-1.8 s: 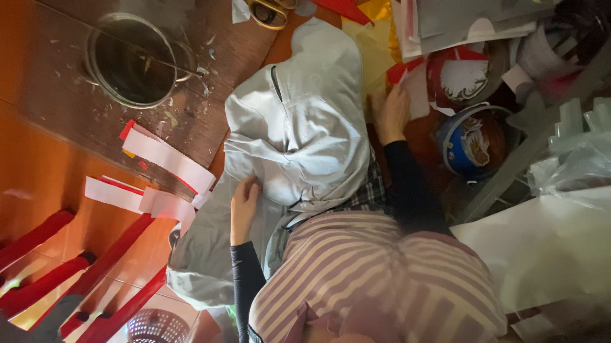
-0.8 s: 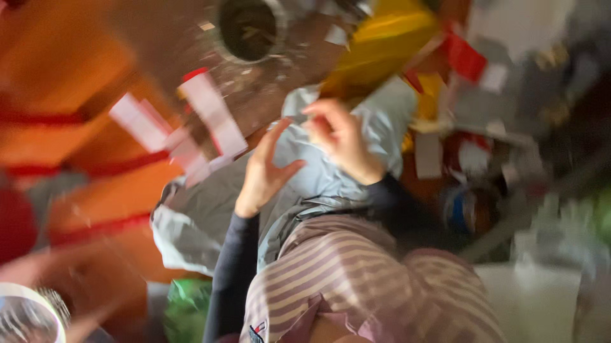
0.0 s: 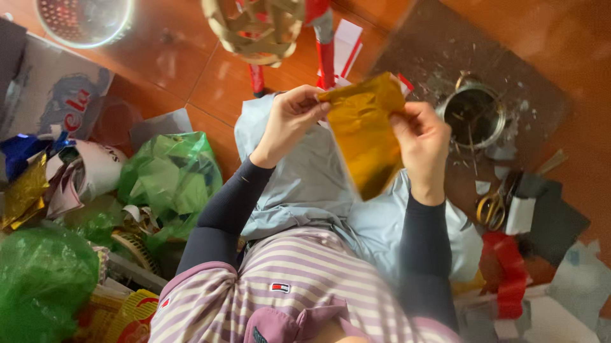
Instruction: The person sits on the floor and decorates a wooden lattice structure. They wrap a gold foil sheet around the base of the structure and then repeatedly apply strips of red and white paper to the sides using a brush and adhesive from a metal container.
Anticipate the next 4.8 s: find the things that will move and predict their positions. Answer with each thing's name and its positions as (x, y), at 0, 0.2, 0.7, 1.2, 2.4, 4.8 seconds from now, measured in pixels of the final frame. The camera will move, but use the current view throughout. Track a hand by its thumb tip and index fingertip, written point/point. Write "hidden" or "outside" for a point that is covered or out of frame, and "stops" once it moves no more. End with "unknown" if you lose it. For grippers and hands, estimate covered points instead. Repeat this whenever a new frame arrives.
gold foil sheet: (368, 131) (331, 135) (341, 110) (316, 55) (309, 51) outside
wooden lattice horse with red paper body: (267, 24) (267, 24) (267, 24) (267, 24) (267, 24) outside
left hand: (327, 106)/(330, 98) (322, 101)/(322, 92) (274, 117)/(268, 90) (192, 10)/outside outside unknown
right hand: (389, 115)/(393, 109) (378, 119)/(390, 95) (397, 67)/(405, 71) (457, 8)/outside outside (280, 7)/outside

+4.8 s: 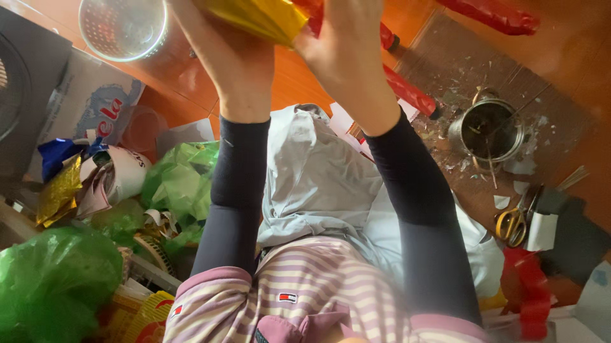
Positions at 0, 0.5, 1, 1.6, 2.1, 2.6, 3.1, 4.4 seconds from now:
gold foil sheet: (258, 17) (260, 32) (266, 33) (279, 61) (300, 100) (308, 106) (318, 109) (310, 99)
wooden lattice horse with red paper body: (320, 14) (387, 38) (420, 96) (232, 13) (242, 34) (247, 45) (258, 50) (258, 40)
right hand: (299, 27)/outside (318, 28)/(319, 25) (331, 11)/(341, 28) (343, 101)/(387, 52) (320, 161)/(340, 97) (321, 134)/(327, 102) (316, 121)/(338, 94) (328, 126)/(325, 121)

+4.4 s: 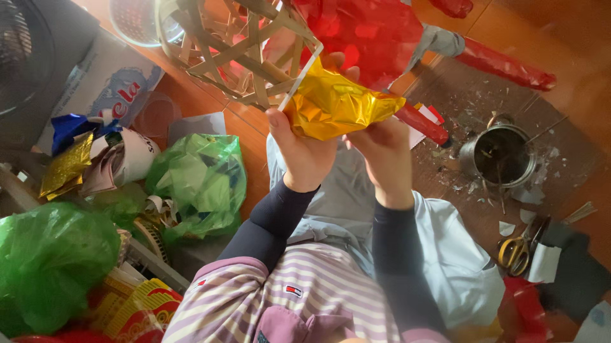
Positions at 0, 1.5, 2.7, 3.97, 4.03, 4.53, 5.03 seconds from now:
gold foil sheet: (336, 105) (334, 95) (314, 88) (334, 99) (331, 99) (333, 104) outside
wooden lattice horse with red paper body: (296, 43) (293, 41) (283, 40) (307, 45) (306, 45) (314, 44) (378, 17)
left hand: (264, 114)/(324, 71) (261, 108)/(311, 66) (261, 106)/(297, 53) (283, 115)/(326, 84) (282, 115)/(325, 82) (291, 106)/(329, 72) outside
right hand: (348, 134)/(345, 128) (329, 108)/(380, 48) (357, 102)/(362, 95) (353, 91)/(360, 62) (357, 93)/(360, 63) (362, 85)/(340, 64) (421, 50)/(428, 49)

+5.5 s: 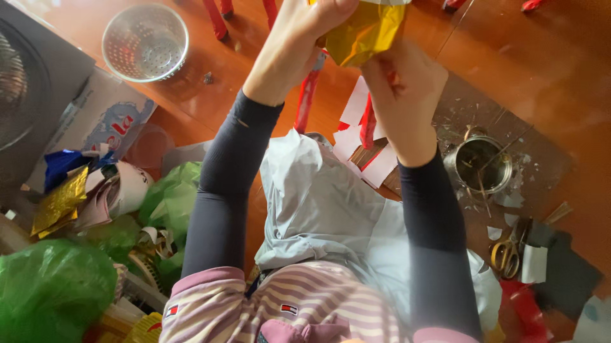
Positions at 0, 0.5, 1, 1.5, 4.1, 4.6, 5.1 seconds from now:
gold foil sheet: (363, 30) (365, 32) (375, 34) (372, 37) (369, 46) (376, 70) (376, 70)
wooden lattice horse with red paper body: (348, 24) (352, 27) (366, 32) (361, 33) (370, 50) (406, 24) (406, 24)
left hand: (344, 6)/(344, 7) (346, 12)/(350, 12) (351, 12)/(359, 7) (349, 14)/(361, 16) (319, 30)/(353, 25) (302, 54)/(333, 62) (370, 154)/(367, 147)
right hand: (371, 55)/(376, 57) (361, 87)/(358, 70) (346, 83)/(347, 45) (355, 80)/(357, 51) unknown

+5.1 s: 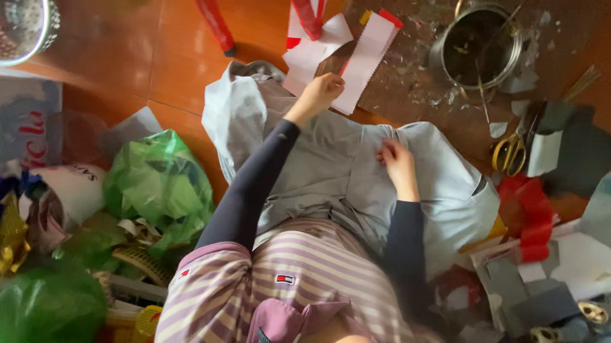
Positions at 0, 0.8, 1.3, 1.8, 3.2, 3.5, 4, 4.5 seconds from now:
thin glue brush: (482, 95) (482, 95) (482, 95) (504, 100) (380, 125) (372, 144) (402, 96) (429, 80)
red and white paper strip: (368, 60) (368, 60) (368, 60) (368, 60) (385, 84) (398, 85) (393, 84) (388, 89)
left hand: (342, 89)/(338, 81) (353, 108)/(342, 83) (361, 117)/(348, 94) (354, 115)/(346, 103) (359, 115)/(361, 116) (362, 110)/(363, 111) (358, 108)/(363, 111) (355, 111)/(361, 112)
right hand: (386, 144)/(383, 139) (402, 148)/(401, 147) (398, 145)/(397, 145) (486, 137)/(496, 117) (383, 163)/(384, 147) (373, 182)/(375, 169) (399, 134)/(403, 114) (417, 127)/(428, 107)

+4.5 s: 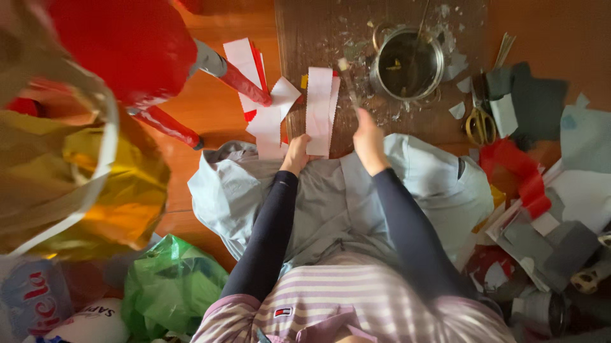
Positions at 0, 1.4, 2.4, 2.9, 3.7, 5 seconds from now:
thin glue brush: (350, 88) (366, 139) stops
red and white paper strip: (319, 111) (87, 114) (63, 117) (46, 126) (140, 72) (133, 66)
left hand: (309, 137)/(314, 135) (98, 121)/(103, 93) (120, 95)/(78, 79) (120, 84)/(70, 82) (102, 102)/(61, 85) (62, 103)/(31, 125)
right hand: (364, 128)/(363, 108) (213, 34)/(175, 16) (188, 52)/(192, 1) (138, 81)/(126, 22) (175, 44)/outside (183, 47)/outside

